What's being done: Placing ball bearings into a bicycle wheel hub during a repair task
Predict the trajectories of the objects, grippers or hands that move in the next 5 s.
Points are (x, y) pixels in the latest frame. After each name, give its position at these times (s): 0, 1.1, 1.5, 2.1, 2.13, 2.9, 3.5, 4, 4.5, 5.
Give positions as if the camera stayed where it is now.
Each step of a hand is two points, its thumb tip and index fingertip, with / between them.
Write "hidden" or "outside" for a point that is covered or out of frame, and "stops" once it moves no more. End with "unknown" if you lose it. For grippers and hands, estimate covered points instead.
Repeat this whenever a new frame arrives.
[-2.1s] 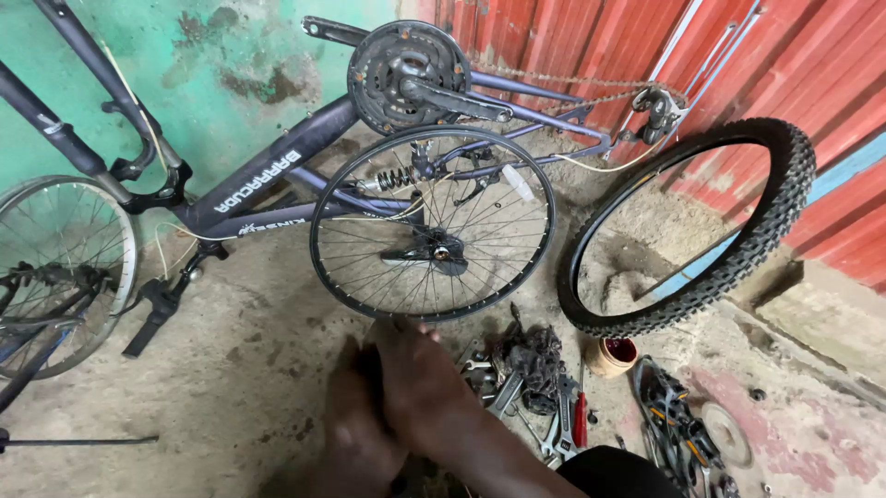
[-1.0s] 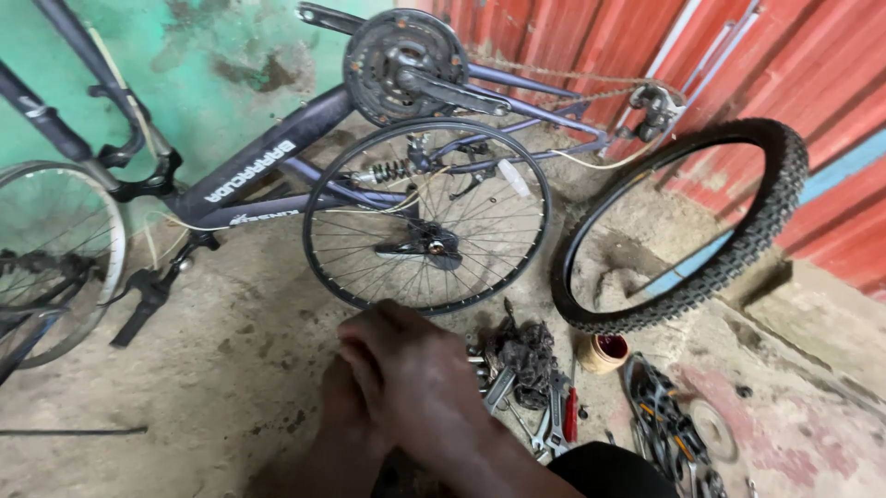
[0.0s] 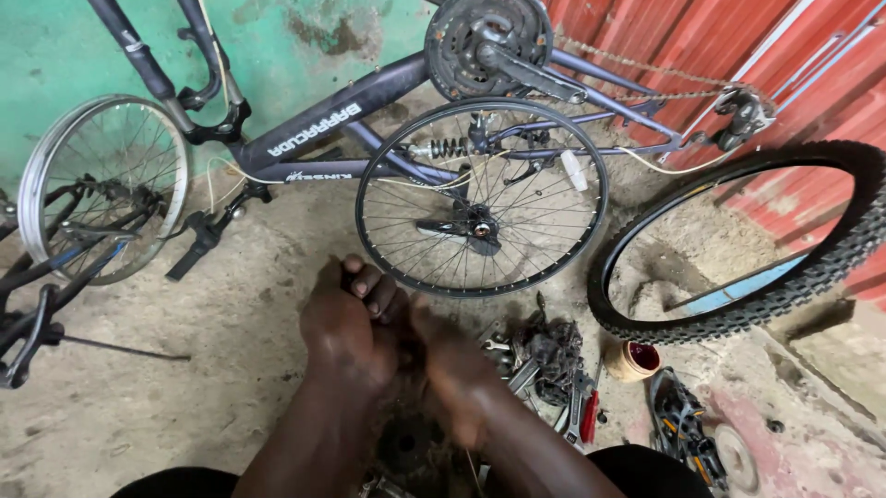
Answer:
black spoked bicycle wheel without tire: (482, 205) (482, 205) (482, 205) (472, 204) (472, 205) (475, 225) (557, 258) (588, 263) (593, 271) (569, 288)
left hand: (342, 258)/(355, 270) (347, 283)/(346, 280) (348, 228)/(350, 227) (371, 218)/(375, 216) (371, 217)/(376, 215) (328, 185)/(326, 179) (294, 193)/(293, 190) (395, 288)/(401, 288) (468, 324)/(458, 306) (494, 302)/(449, 314)
right hand: (421, 300)/(381, 324) (436, 285)/(425, 297) (441, 267)/(428, 279) (463, 233)/(468, 231) (465, 223)/(478, 222) (471, 211)/(480, 215) (644, 173)/(641, 219) (650, 144)/(606, 202) (628, 143)/(573, 200) (604, 145)/(554, 209)

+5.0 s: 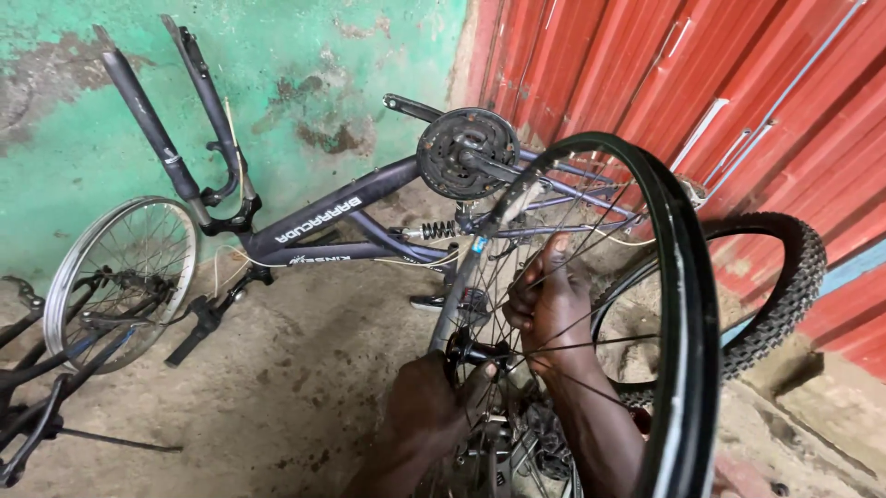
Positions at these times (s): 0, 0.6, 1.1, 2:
left hand: (492, 363)/(452, 378) (491, 388)/(493, 360) (474, 379)/(447, 366) (455, 371)/(440, 368)
right hand: (566, 233)/(535, 281) (570, 235)/(543, 281) (593, 233)/(559, 274) (582, 245)/(546, 287)

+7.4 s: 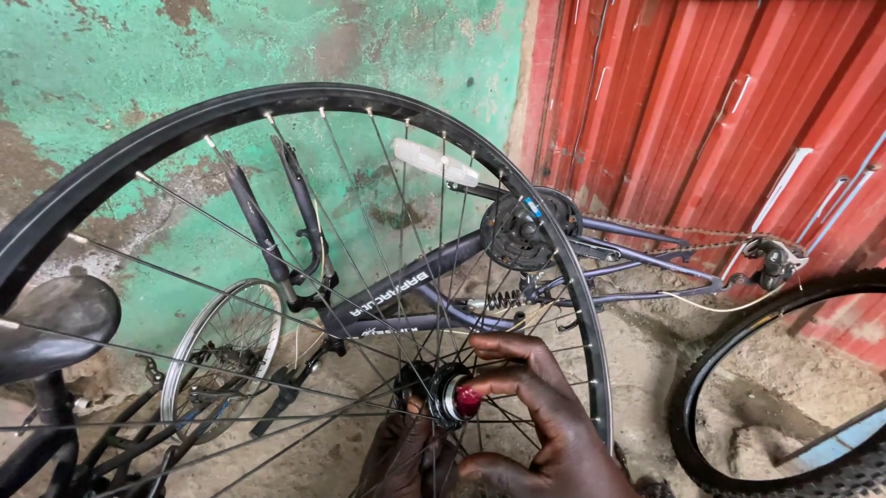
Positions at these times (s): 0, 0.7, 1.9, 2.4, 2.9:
right hand: (459, 467)/(461, 396) (453, 460)/(485, 422) (478, 457)/(455, 389) (522, 411)/(488, 353) (506, 431)/(506, 315)

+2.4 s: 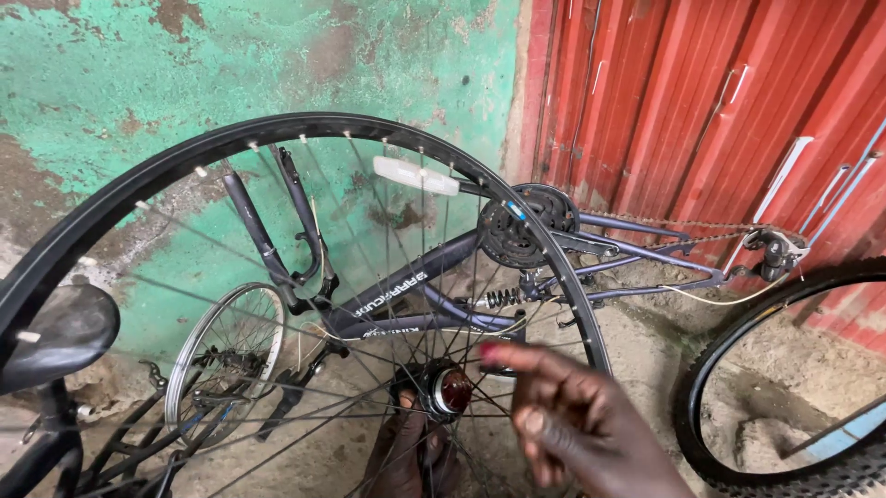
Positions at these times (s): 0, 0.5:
right hand: (515, 415)/(482, 357) (504, 434)/(501, 317)

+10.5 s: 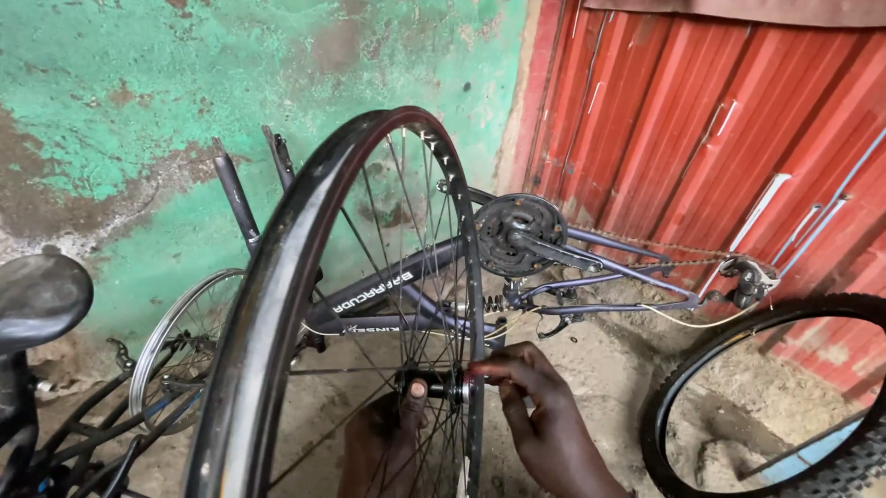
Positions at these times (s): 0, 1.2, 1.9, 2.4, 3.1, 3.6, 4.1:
right hand: (500, 382)/(472, 372) (503, 389)/(479, 360) (530, 402)/(465, 367) (507, 423)/(464, 384) (486, 398)/(460, 377) (500, 385)/(473, 371) (513, 371)/(484, 363)

